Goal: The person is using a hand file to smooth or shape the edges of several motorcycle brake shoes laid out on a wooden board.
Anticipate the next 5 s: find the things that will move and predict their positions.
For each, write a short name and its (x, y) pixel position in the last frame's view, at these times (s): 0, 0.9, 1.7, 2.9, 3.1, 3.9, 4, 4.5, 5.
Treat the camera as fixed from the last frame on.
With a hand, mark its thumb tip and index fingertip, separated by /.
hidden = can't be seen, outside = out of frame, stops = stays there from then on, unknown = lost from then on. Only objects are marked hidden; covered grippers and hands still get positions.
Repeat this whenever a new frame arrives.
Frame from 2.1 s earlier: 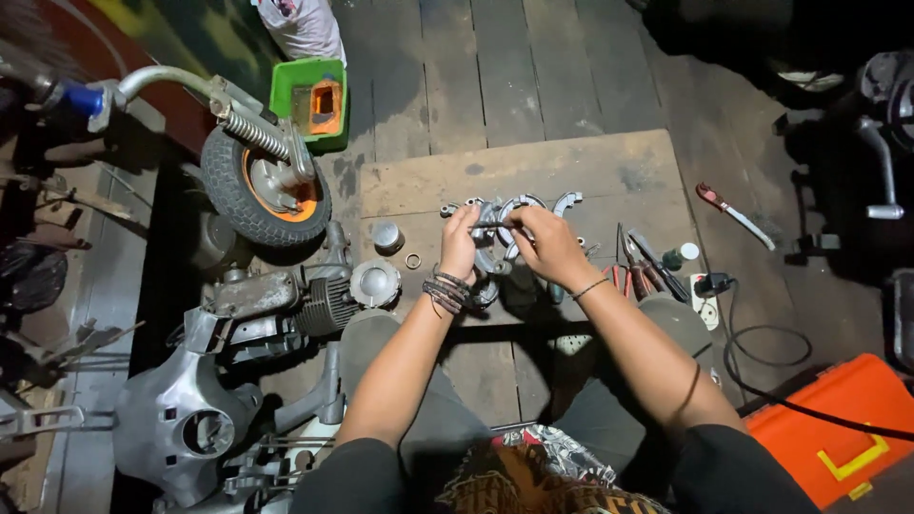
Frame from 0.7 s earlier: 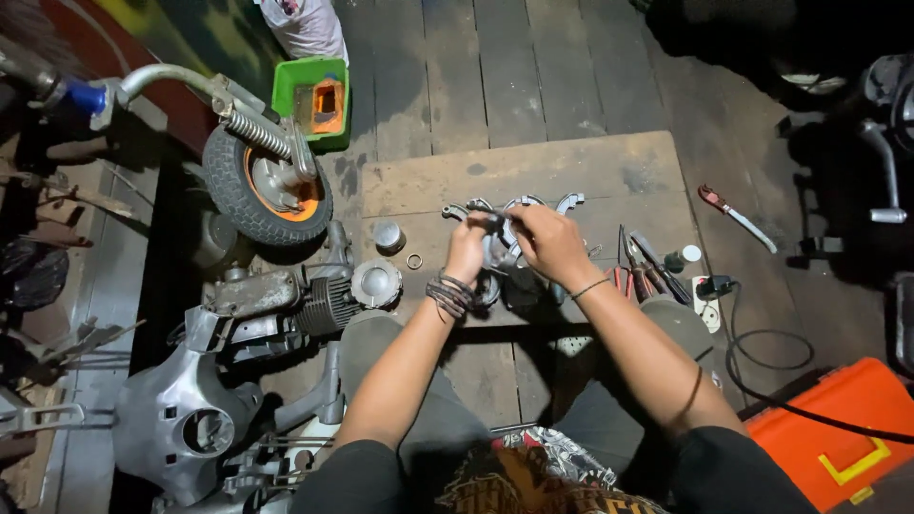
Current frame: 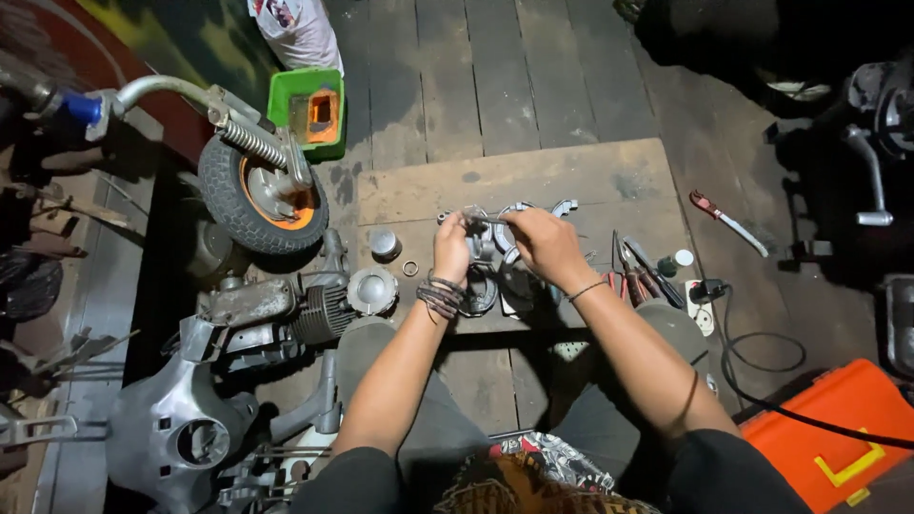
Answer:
curved silver brake shoe: (476, 240) (475, 242) (494, 258) (489, 256) (492, 258) (470, 240) stops
left hand: (476, 225)/(482, 210) (470, 222)/(484, 218) (477, 244)/(487, 235) (471, 230)/(479, 220) (479, 231)/(486, 222) (457, 222)/(464, 215) stops

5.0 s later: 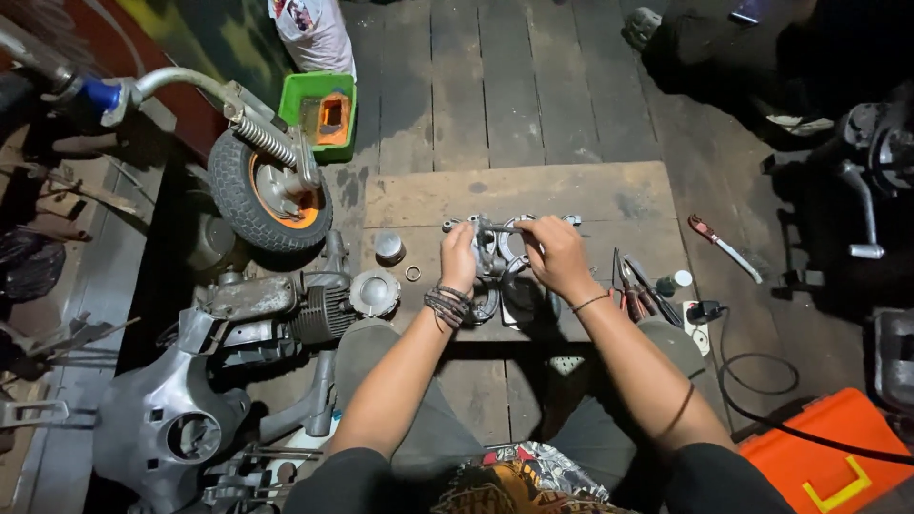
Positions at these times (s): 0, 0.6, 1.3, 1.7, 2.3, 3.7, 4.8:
right hand: (524, 235)/(515, 227) (516, 242)/(506, 235) (512, 249)/(504, 238) (522, 241)/(515, 232) (517, 246)/(507, 235) (522, 239)/(512, 225) (518, 246)/(505, 237)

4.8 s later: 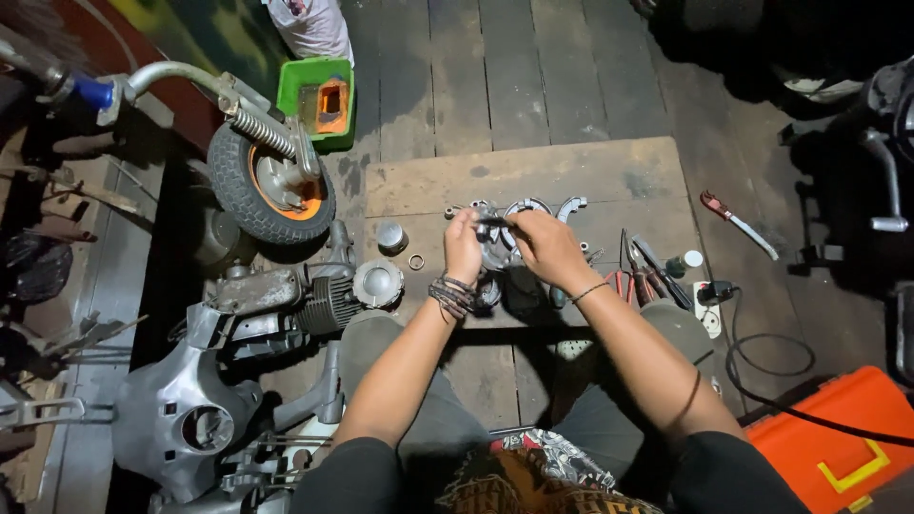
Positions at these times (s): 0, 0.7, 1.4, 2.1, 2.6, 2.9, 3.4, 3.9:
dark flat abrasive file: (494, 221) (497, 216) (496, 219) (501, 222) (509, 229) (507, 237) (508, 239) (509, 231)
right hand: (518, 233)/(505, 224) (524, 230)/(512, 214) (518, 233)/(507, 222) (526, 237)/(518, 227) (525, 238)/(522, 235) (523, 247)/(519, 240) (521, 249)/(512, 241) (520, 245)/(510, 239)

